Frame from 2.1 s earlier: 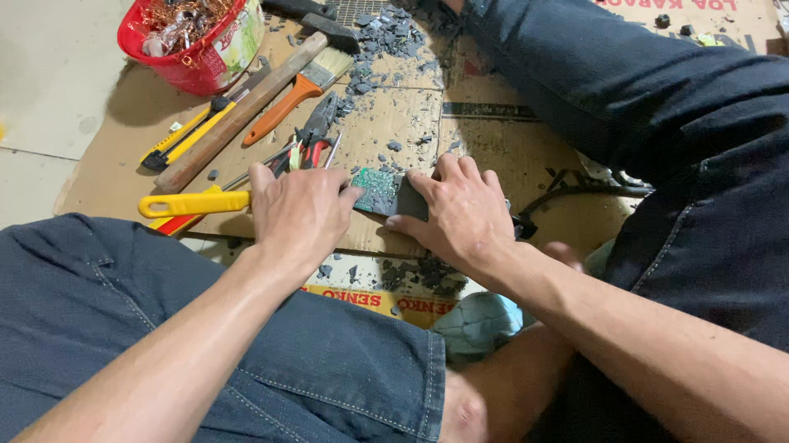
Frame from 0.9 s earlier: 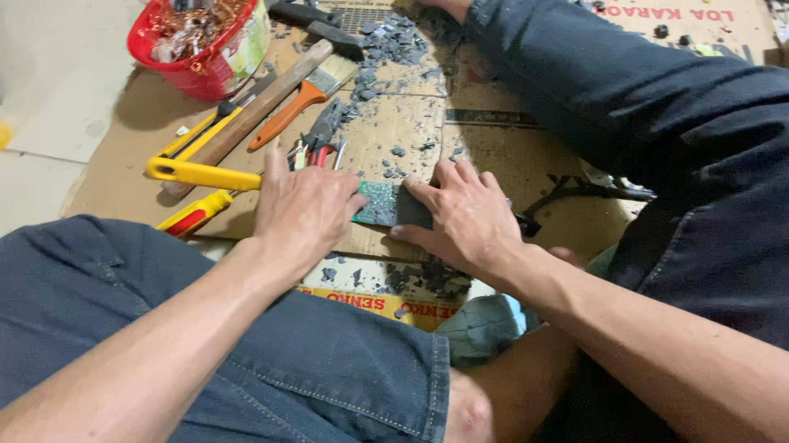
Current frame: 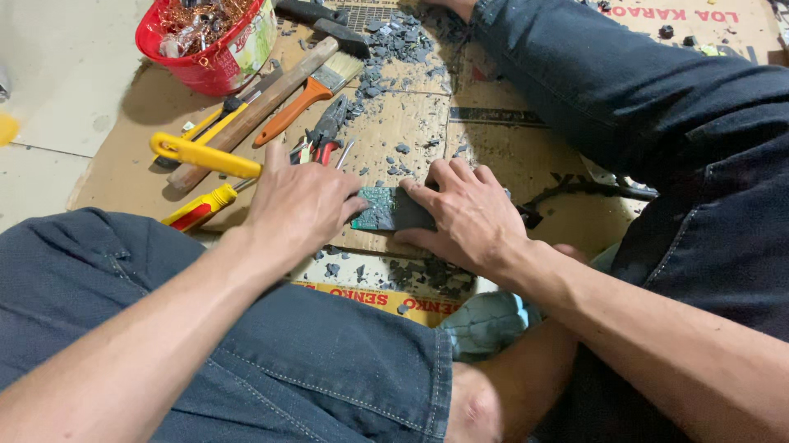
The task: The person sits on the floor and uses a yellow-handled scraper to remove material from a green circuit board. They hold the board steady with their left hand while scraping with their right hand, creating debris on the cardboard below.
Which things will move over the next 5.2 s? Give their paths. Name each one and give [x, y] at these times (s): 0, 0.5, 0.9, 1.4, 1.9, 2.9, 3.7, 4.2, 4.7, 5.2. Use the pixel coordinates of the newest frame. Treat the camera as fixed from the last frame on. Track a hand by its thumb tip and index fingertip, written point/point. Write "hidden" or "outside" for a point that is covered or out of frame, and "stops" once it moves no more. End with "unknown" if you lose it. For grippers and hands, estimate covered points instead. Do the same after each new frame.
yellow-handled scraper knife: [244, 167] [241, 190] [250, 181] [250, 183] [251, 184] [259, 188] [263, 165] [275, 186] stops
left hand: [359, 201]/[340, 218] [357, 201]/[341, 214] [357, 198]/[346, 208] [340, 201]/[345, 211] [342, 194]/[347, 202] [350, 190]/[354, 194] [349, 185]/[351, 193] [373, 189]/[360, 199] [376, 188]/[362, 196] [372, 196]/[364, 199]
right hand: [395, 242]/[406, 186] [396, 240]/[407, 187] [395, 239]/[408, 186] [395, 235]/[414, 185] [396, 232]/[415, 185] stops

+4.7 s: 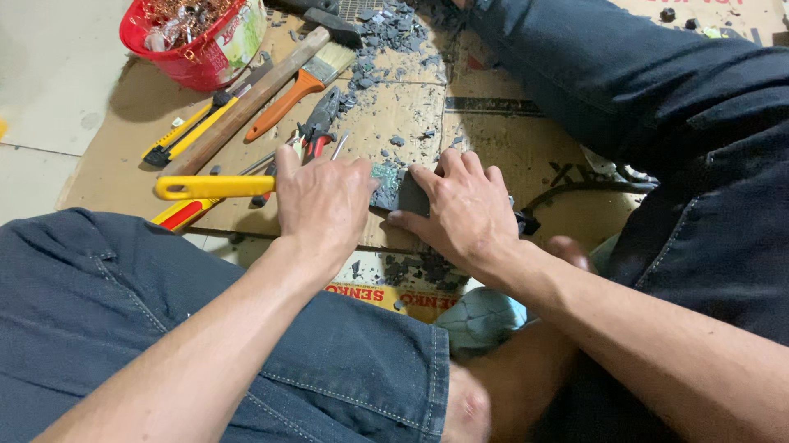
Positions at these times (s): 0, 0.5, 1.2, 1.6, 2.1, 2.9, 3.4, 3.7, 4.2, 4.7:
yellow-handled scraper knife: [256, 186] [258, 185] [242, 225] [237, 216] [302, 268] stops
green circuit board with gray coating: [412, 194] [412, 194] [412, 196] [437, 195] [457, 183] [459, 182] [455, 200] [449, 194] stops
orange-handled paintbrush: [304, 82] [304, 82] [304, 82] [304, 82] [304, 82] [315, 71] [413, 137] [309, 118] [360, 170] [372, 189]
left hand: [368, 180]/[355, 190] [365, 189]/[357, 193] [362, 203]/[351, 212] [351, 206]/[352, 205] [351, 177]/[341, 178] [306, 113]/[292, 109] [393, 85]/[394, 73] [335, 116]/[345, 105] [366, 163]/[380, 152] [365, 207]/[395, 166]
right hand: [393, 219]/[412, 173] [394, 220]/[413, 175] [391, 222]/[411, 175] [435, 227]/[464, 186] [437, 223]/[492, 188] [433, 214]/[488, 194] [437, 227]/[475, 195] [433, 225]/[476, 194] [430, 225]/[476, 193] [434, 220]/[476, 193]

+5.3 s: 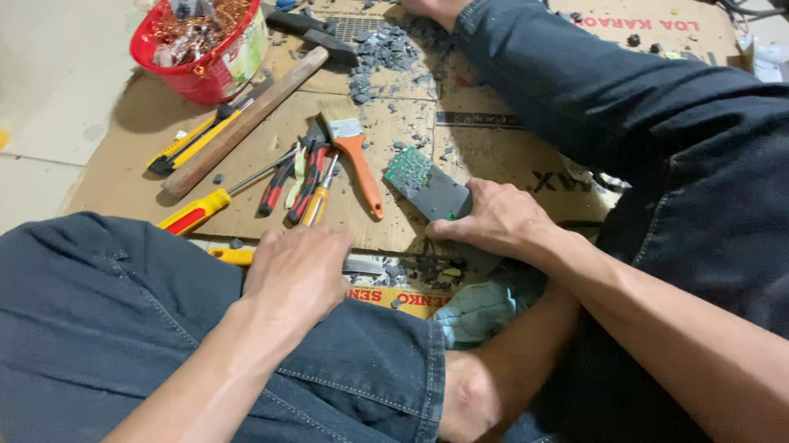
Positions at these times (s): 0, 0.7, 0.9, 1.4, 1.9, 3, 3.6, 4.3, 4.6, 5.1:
yellow-handled scraper knife: [244, 257] [265, 254] [279, 230] [294, 254] [298, 251] [304, 248] [307, 250] [301, 248] stops
left hand: [338, 285]/[341, 261] [372, 207]/[372, 223] [387, 194]/[369, 207] [402, 209]/[382, 229] [399, 201]/[382, 217] [395, 202]/[384, 215] [402, 208]/[390, 216] [401, 212]/[386, 218] [397, 201]/[383, 213] [395, 202]/[384, 215]
right hand: [420, 230]/[469, 194] [422, 207]/[471, 214] [425, 205]/[474, 216] [426, 202]/[472, 214] [427, 207]/[474, 218] [422, 205]/[470, 217] [421, 202]/[473, 214] [424, 196]/[471, 212] [424, 200]/[472, 218] [425, 194]/[475, 229]

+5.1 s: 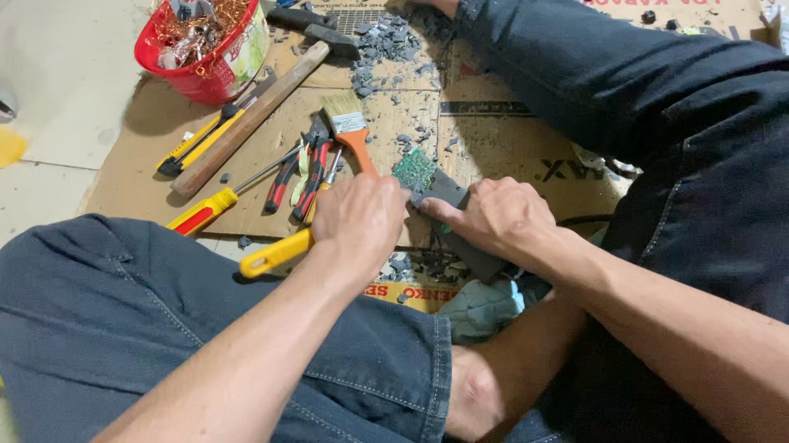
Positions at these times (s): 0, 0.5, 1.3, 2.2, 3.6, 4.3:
yellow-handled scraper knife: [296, 244] [295, 238] [296, 246] hidden [310, 250] [317, 264]
left hand: [397, 196]/[388, 209] [400, 199]/[387, 208] [408, 197]/[388, 216] [420, 185]/[403, 205] [406, 190]/[397, 205] [427, 200]/[410, 214]

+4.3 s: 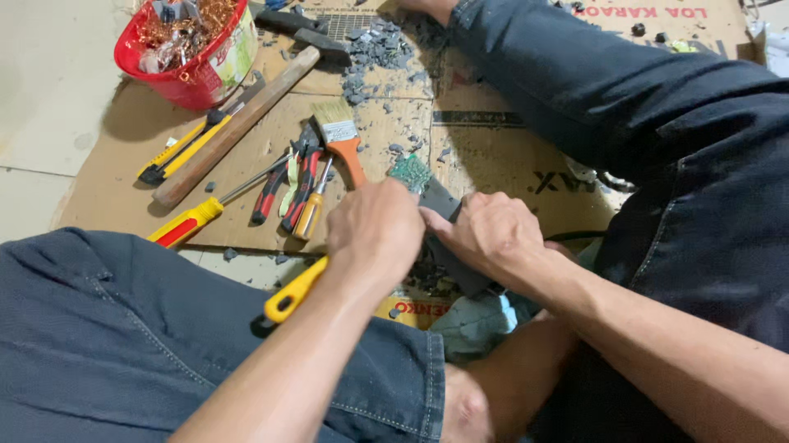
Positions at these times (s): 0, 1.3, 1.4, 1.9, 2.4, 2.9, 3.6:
yellow-handled scraper knife: [308, 278] [304, 260] [303, 269] [304, 256] [299, 289] [241, 269] [246, 278]
left hand: [423, 213]/[404, 227] [401, 202]/[391, 213] [405, 193]/[388, 206] [396, 198]/[390, 215] [407, 221]/[389, 238] [370, 202]/[362, 222] [388, 195]/[383, 211]
right hand: [423, 207]/[473, 223] [426, 204]/[470, 223] [420, 209]/[473, 222] [423, 206]/[472, 223] [417, 205]/[471, 223] [420, 232]/[466, 201] [417, 233]/[467, 208]

